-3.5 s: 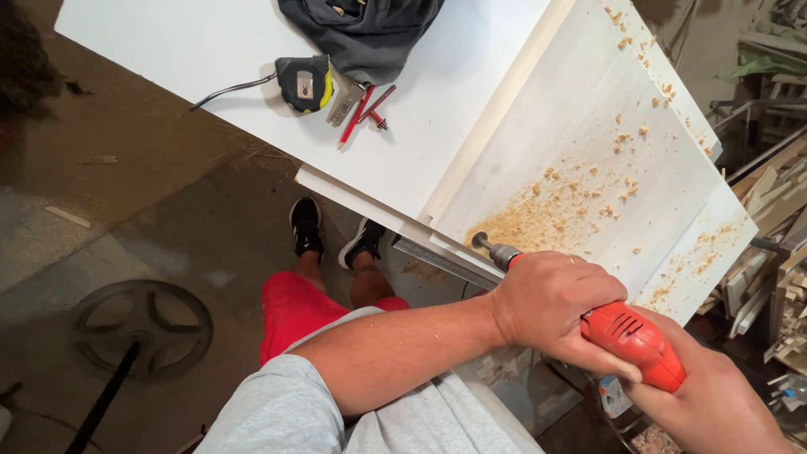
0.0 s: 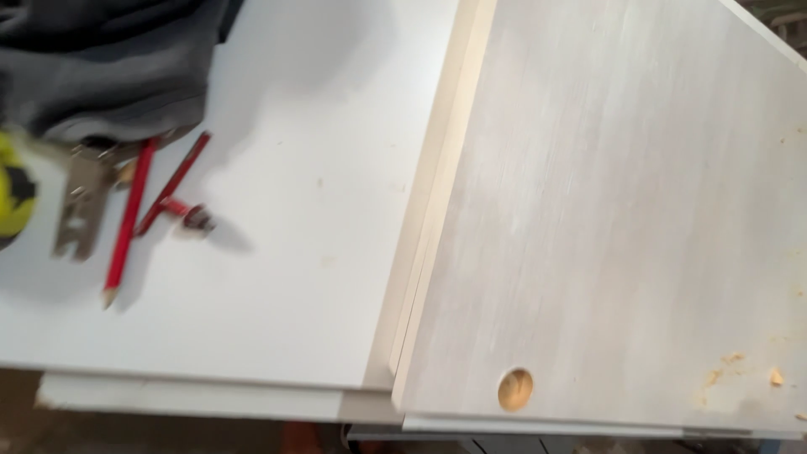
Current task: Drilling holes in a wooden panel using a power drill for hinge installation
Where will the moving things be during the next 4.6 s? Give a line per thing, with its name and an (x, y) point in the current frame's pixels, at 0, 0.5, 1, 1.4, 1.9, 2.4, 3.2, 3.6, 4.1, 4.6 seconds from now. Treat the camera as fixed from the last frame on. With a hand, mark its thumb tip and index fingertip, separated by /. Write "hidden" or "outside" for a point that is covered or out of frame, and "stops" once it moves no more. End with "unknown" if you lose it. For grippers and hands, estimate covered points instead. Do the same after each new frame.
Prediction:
pale wood panel with hinge hole: (605, 227) (605, 227) (605, 227) (605, 227) (605, 227) (769, 260) (732, 267) (762, 273) (732, 265) (695, 246)

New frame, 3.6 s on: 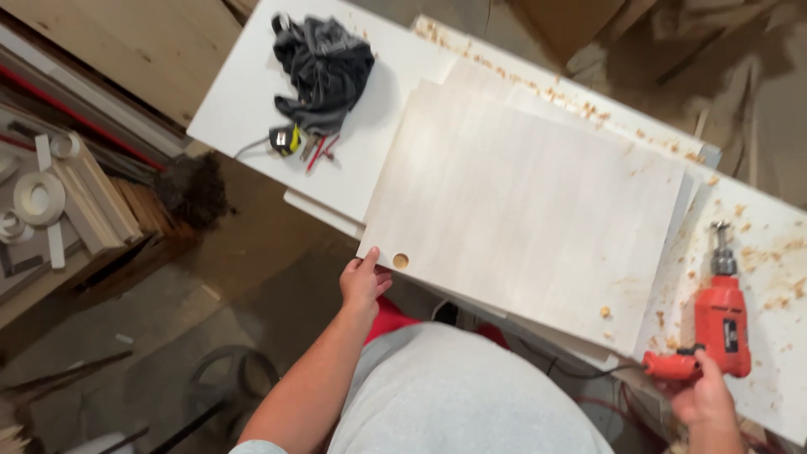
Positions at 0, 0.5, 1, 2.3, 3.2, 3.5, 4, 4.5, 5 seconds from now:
pale wood panel with hinge hole: (523, 212) (523, 212) (515, 205) (532, 215) (540, 208) (546, 212) (538, 200) stops
metal cabinet hinge: (309, 146) (309, 146) (309, 146) (309, 146) (309, 146) (309, 146) (309, 146) (309, 146) (313, 127)
left hand: (374, 247)/(375, 262) (405, 244)/(391, 250) (408, 234)/(383, 240) (380, 240)/(383, 244) (404, 243)/(394, 208) (428, 253)/(419, 215) (365, 169)/(353, 150) (297, 107)/(287, 114) (304, 122)/(300, 138)
right hand: (695, 347)/(684, 344) (735, 370)/(705, 402) (646, 360)/(650, 379) (608, 356)/(605, 367) (614, 348)/(599, 358) (618, 345)/(608, 352) (600, 349)/(574, 357) (472, 354)/(463, 366) (428, 316)/(425, 326)

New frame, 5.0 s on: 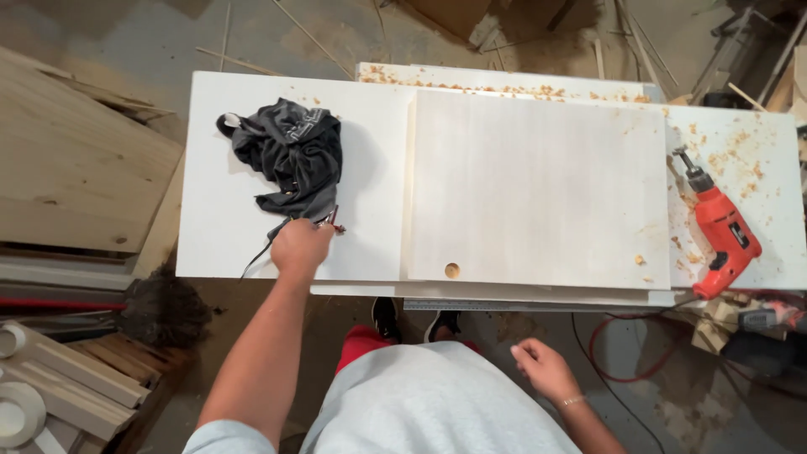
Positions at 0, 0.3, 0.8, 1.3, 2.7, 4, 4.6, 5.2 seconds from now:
metal cabinet hinge: (320, 222) (341, 246) (457, 278) stops
left hand: (323, 228)/(322, 243) (350, 254)/(349, 265) (471, 300)/(452, 303) (449, 306)/(448, 284) (450, 270)/(446, 256) (451, 270)/(445, 260) (452, 273)/(445, 262) (458, 277)/(453, 258)
right hand: (515, 349)/(515, 358) (490, 340)/(488, 343) (467, 296)/(452, 312) (452, 289)/(445, 298) (463, 270)/(469, 262) (477, 277)/(472, 275) (474, 289)/(469, 279) (448, 297)/(444, 298)

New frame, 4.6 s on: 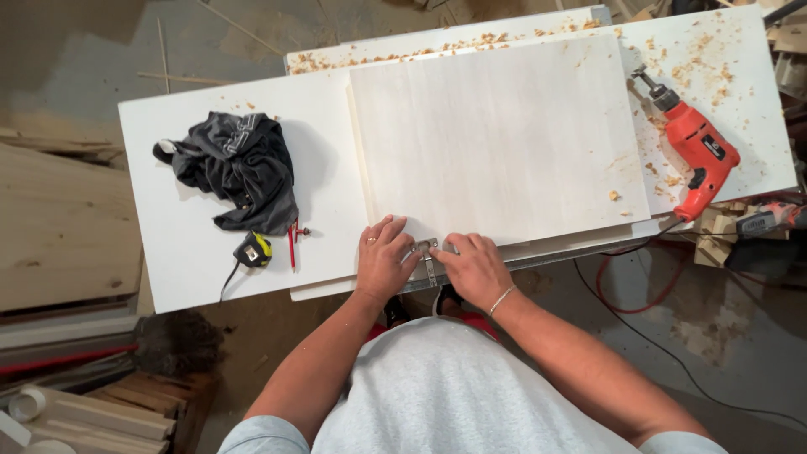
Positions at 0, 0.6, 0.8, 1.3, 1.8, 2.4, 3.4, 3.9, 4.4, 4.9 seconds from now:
pale wood panel with hinge hole: (497, 141) (497, 141) (497, 141) (497, 141) (497, 141) (511, 155) (516, 159) (516, 153) (510, 149) (506, 153)
metal cabinet hinge: (426, 255) (424, 253) (414, 253) (354, 248) stops
narrow white board: hidden hidden hidden hidden hidden (476, 249) (492, 239) (523, 236) (527, 254) (527, 254)
left hand: (419, 254)/(410, 245) (424, 257)/(416, 240) (428, 254)/(416, 248) (354, 240)/(354, 254) (378, 233)/(360, 239) (462, 254)/(404, 238) (477, 260)/(417, 250) (476, 253)/(417, 245) (475, 245)/(418, 241) (466, 243)/(402, 234)
right hand: (444, 266)/(438, 256) (423, 277)/(419, 279) (417, 280)/(414, 277) (645, 178)/(628, 186) (654, 188)/(663, 182) (532, 253)/(526, 256) (631, 250)/(624, 253) (685, 246)/(670, 255) (702, 181)/(689, 177) (730, 149)/(705, 138)

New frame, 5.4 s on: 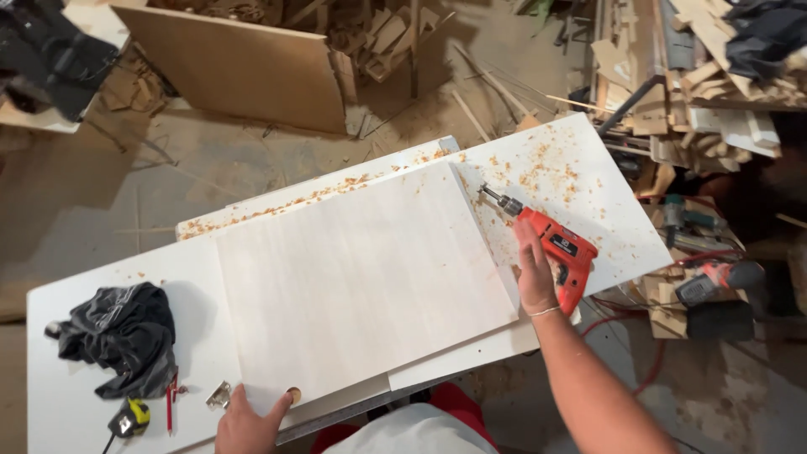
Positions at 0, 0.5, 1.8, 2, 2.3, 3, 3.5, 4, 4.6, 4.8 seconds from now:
red power drill: (557, 243) (557, 243) (557, 243) (557, 243) (558, 242) (615, 240) (595, 320) (557, 334) (560, 326) (553, 314)
pale wood panel with hinge hole: (366, 280) (354, 292) (362, 281) (354, 290) stops
left hand: (289, 397)/(236, 390) (347, 402)/(324, 366) (468, 368)/(444, 330) (470, 351)/(453, 314) (472, 349)/(454, 311) (476, 354)/(456, 314) (458, 352)/(439, 327) (465, 338)/(461, 322) (485, 317)/(499, 302) (490, 307)/(499, 314)
right hand: (523, 246)/(516, 223) (492, 341)/(506, 313) (528, 292)/(524, 283) (583, 273)/(598, 262) (578, 274)/(573, 283) (641, 272)/(627, 269) (648, 357)/(642, 325) (591, 370)/(585, 338) (591, 367)/(593, 339) (587, 356)/(589, 327)

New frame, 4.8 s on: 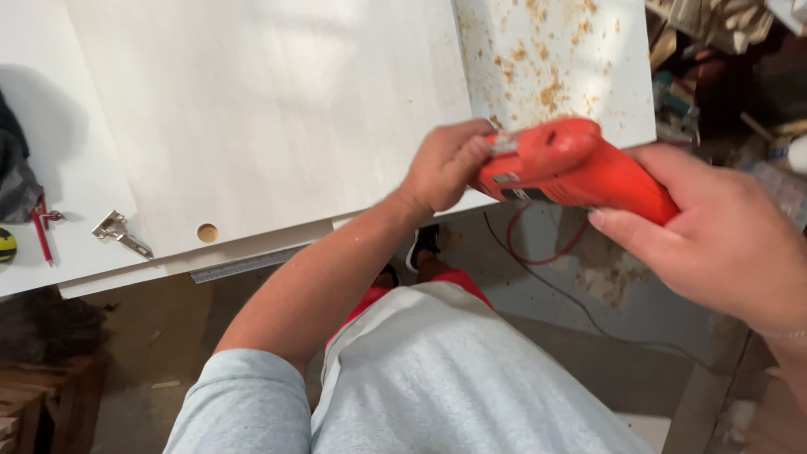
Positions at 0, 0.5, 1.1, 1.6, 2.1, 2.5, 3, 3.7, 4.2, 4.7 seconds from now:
red power drill: (555, 166) (557, 166) (537, 187) (512, 190) (506, 184) (518, 181) (533, 178) (576, 160) (541, 178) (494, 183)
left hand: (488, 140)/(489, 158) (488, 146)/(483, 167) (436, 126)/(456, 144) (413, 203)/(399, 172) (421, 198)/(408, 177) (419, 197)/(408, 178) (420, 197)/(407, 179) (419, 196)/(405, 174) (411, 200)/(403, 179) (409, 192)/(406, 182)
right hand: (601, 217)/(610, 184) (588, 214)/(605, 175) (584, 235)/(590, 173) (570, 230)/(572, 173) (563, 223)/(560, 177) (579, 216)/(571, 174) (591, 212)/(593, 178) (627, 187)/(618, 173) (597, 213)/(600, 177) (552, 224)/(558, 177)

